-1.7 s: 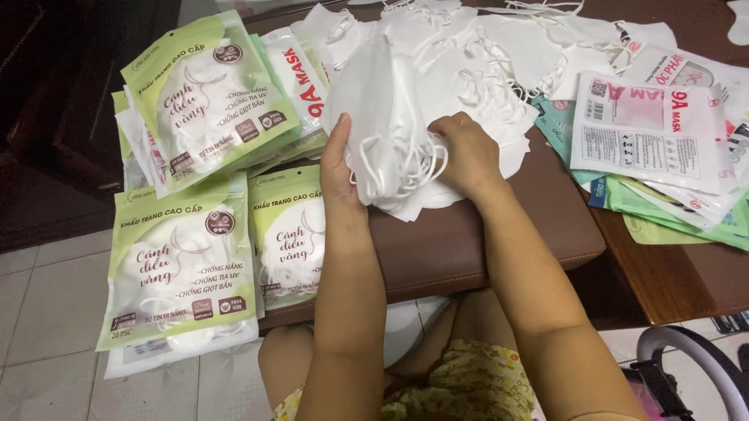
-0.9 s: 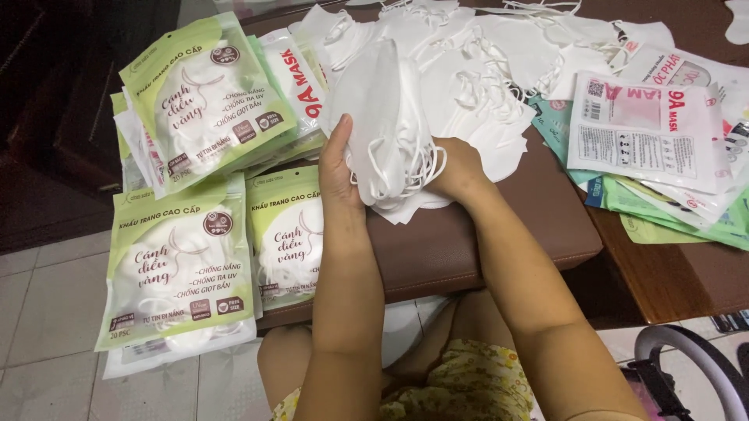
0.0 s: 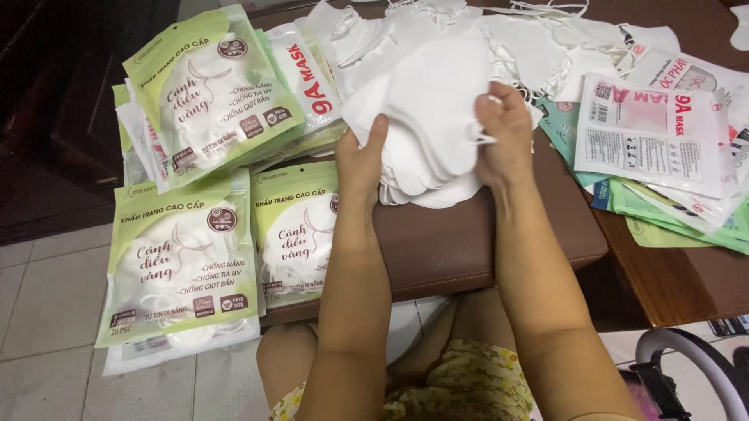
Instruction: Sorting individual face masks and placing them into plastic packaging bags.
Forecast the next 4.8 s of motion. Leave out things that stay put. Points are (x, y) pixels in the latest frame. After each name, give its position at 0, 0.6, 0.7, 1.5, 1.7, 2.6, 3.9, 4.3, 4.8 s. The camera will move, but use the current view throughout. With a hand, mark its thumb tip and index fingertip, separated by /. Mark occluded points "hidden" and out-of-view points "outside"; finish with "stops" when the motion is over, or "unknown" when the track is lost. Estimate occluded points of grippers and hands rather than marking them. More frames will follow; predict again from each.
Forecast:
stack of white face masks: (398, 146) (411, 140) (411, 138) (401, 128) (401, 127) (330, 123) (399, 132) (376, 120) (378, 121)
white face mask: (439, 99) (423, 115) (423, 114) hidden hidden hidden hidden hidden hidden
white face mask: hidden hidden hidden hidden hidden (416, 147) (414, 115) hidden hidden
left hand: (383, 119)/(378, 118) (378, 119)/(388, 121) (376, 118)/(386, 120) (356, 116)/(364, 114) (353, 116)/(368, 130) (316, 145)/(321, 136) (401, 116)/(379, 108) (360, 121)/(357, 103) (362, 118)/(356, 105)
right hand: (485, 95)/(492, 89) (457, 109)/(463, 109) (458, 109)/(464, 110) (452, 115)/(455, 113) (458, 114)/(458, 107) (421, 131)/(435, 113) (448, 109)/(454, 111) (421, 147)/(445, 106) (428, 146)/(448, 106)

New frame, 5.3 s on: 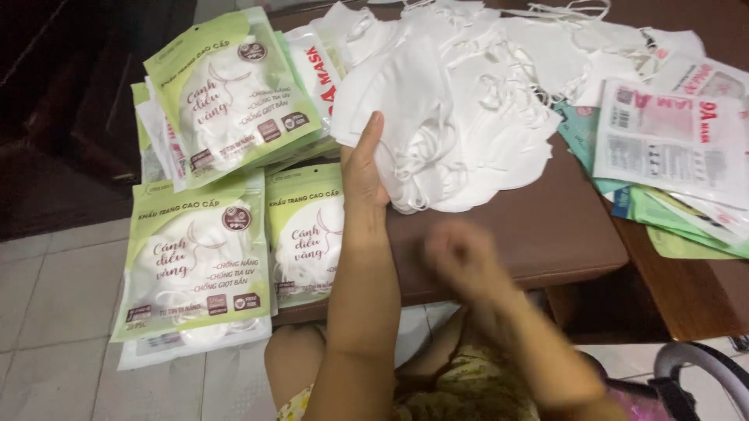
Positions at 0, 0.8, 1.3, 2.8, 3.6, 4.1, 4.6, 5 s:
stack of white face masks: (396, 117) (409, 127) (400, 122) (402, 129) (389, 125) (393, 128) stops
left hand: (375, 114)/(364, 98) (384, 124)/(371, 107) (378, 128)/(377, 109) (376, 131)/(340, 97) (370, 119)/(335, 103) (375, 131)/(340, 106) (385, 134)/(348, 103) (386, 127)/(341, 104)
right hand: (427, 246)/(432, 253) (351, 410)/(342, 405) (387, 388)/(387, 387) (524, 80)/(524, 76) (457, 120)/(483, 86) (545, 77)/(546, 79) (466, 122)/(491, 83) (497, 102)/(498, 99)

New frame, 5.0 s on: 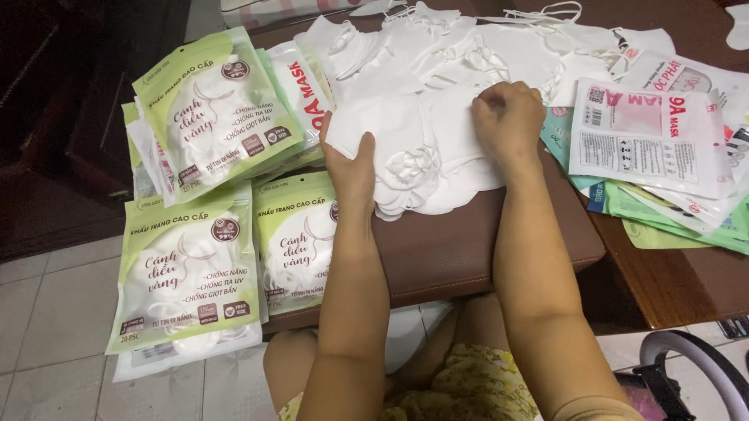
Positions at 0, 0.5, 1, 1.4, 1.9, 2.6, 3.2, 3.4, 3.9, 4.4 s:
stack of white face masks: (384, 138) (381, 137) (395, 150) (395, 149) (399, 150) (374, 134) (377, 135) (377, 134) (381, 138) (385, 134)
white face mask: (459, 119) (457, 117) (421, 127) (412, 132) (413, 127) hidden hidden hidden hidden hidden
white face mask: hidden hidden hidden hidden hidden hidden (452, 124) (453, 116) (460, 92) hidden
left hand: (374, 135)/(330, 114) (369, 133)/(326, 115) (386, 137)/(372, 106) (376, 141)/(331, 102) (382, 135)/(376, 131) (354, 131)/(350, 130) (360, 127)/(354, 126) (359, 127)/(353, 125) (369, 132)/(368, 129) (372, 129)/(364, 129)
right hand: (480, 106)/(481, 103) (480, 137)/(466, 117) (447, 109)/(451, 104) (431, 113)/(437, 109) (436, 109)/(441, 106) (457, 162)/(458, 118) (460, 168)/(451, 124) (475, 134)/(465, 114) (492, 96)/(502, 87) (457, 117)/(461, 102)

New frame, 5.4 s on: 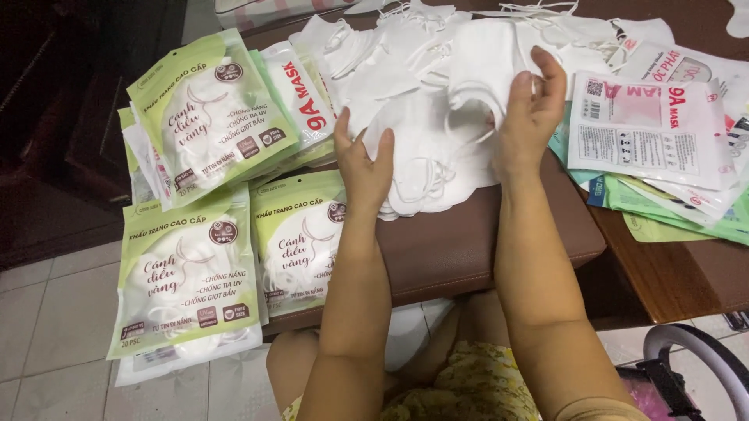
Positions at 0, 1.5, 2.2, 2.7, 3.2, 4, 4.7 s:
stack of white face masks: (400, 143) (361, 134) (396, 146) (392, 139) (381, 136) (381, 132) (359, 136)
white face mask: hidden (434, 88) (398, 128) hidden hidden hidden hidden
left hand: (390, 135)/(379, 123) (329, 131)/(333, 122) (395, 141)/(375, 126) (365, 133)/(356, 111) (357, 135)/(328, 105) (360, 124)/(334, 105) (339, 125)/(302, 115)
right hand: (521, 78)/(536, 50) (469, 94)/(477, 90) (428, 125)/(437, 125) (435, 146)/(446, 127) (443, 132)/(447, 122) (428, 117)/(436, 100) (444, 109)/(449, 100)

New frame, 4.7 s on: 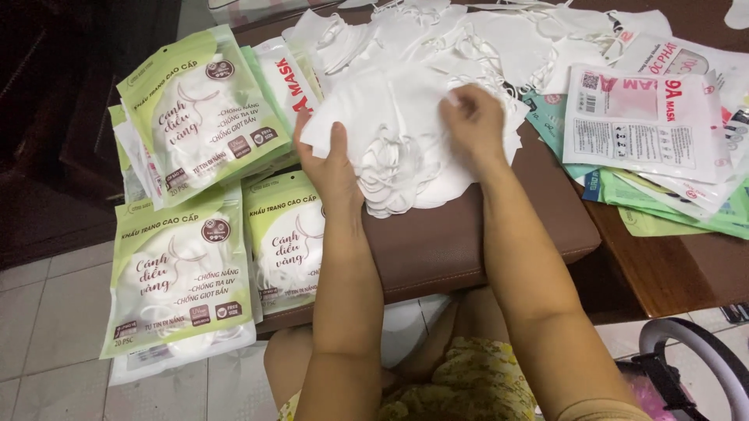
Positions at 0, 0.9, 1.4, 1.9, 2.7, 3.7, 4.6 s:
stack of white face masks: (357, 134) (363, 125) (356, 127) (380, 134) (368, 136) (406, 194) (442, 167)
left hand: (337, 123)/(299, 113) (348, 121)/(311, 107) (338, 132)/(297, 113) (340, 112)/(329, 103) (353, 135)/(309, 111) (387, 134)/(393, 143) (435, 192)/(420, 171)
right hand: (443, 106)/(448, 97) (415, 139)/(424, 111) (455, 102)/(468, 70) (430, 107)/(429, 107) (522, 73)/(535, 67) (406, 178)/(410, 159) (450, 200)/(458, 181)

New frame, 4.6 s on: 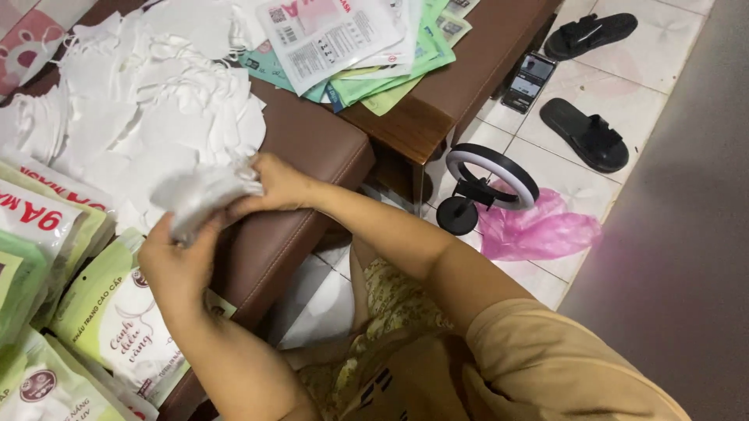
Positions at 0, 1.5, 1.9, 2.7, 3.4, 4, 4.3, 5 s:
stack of white face masks: (205, 196) (165, 239) (135, 272) (151, 274) (189, 270) (192, 270) (183, 270) (255, 258)
left hand: (217, 221)/(190, 213) (192, 215)/(189, 243) (159, 260)/(159, 253) (178, 274)/(173, 260) (207, 266)/(175, 258) (207, 256)/(184, 272) (199, 249)/(182, 270) (249, 270)/(230, 252)
right hand: (237, 217)/(234, 196) (228, 222)/(225, 203) (232, 210)/(230, 201) (244, 232)/(240, 228) (267, 199)/(262, 195) (254, 210)/(245, 192) (256, 225)/(249, 217) (272, 245)/(259, 223)

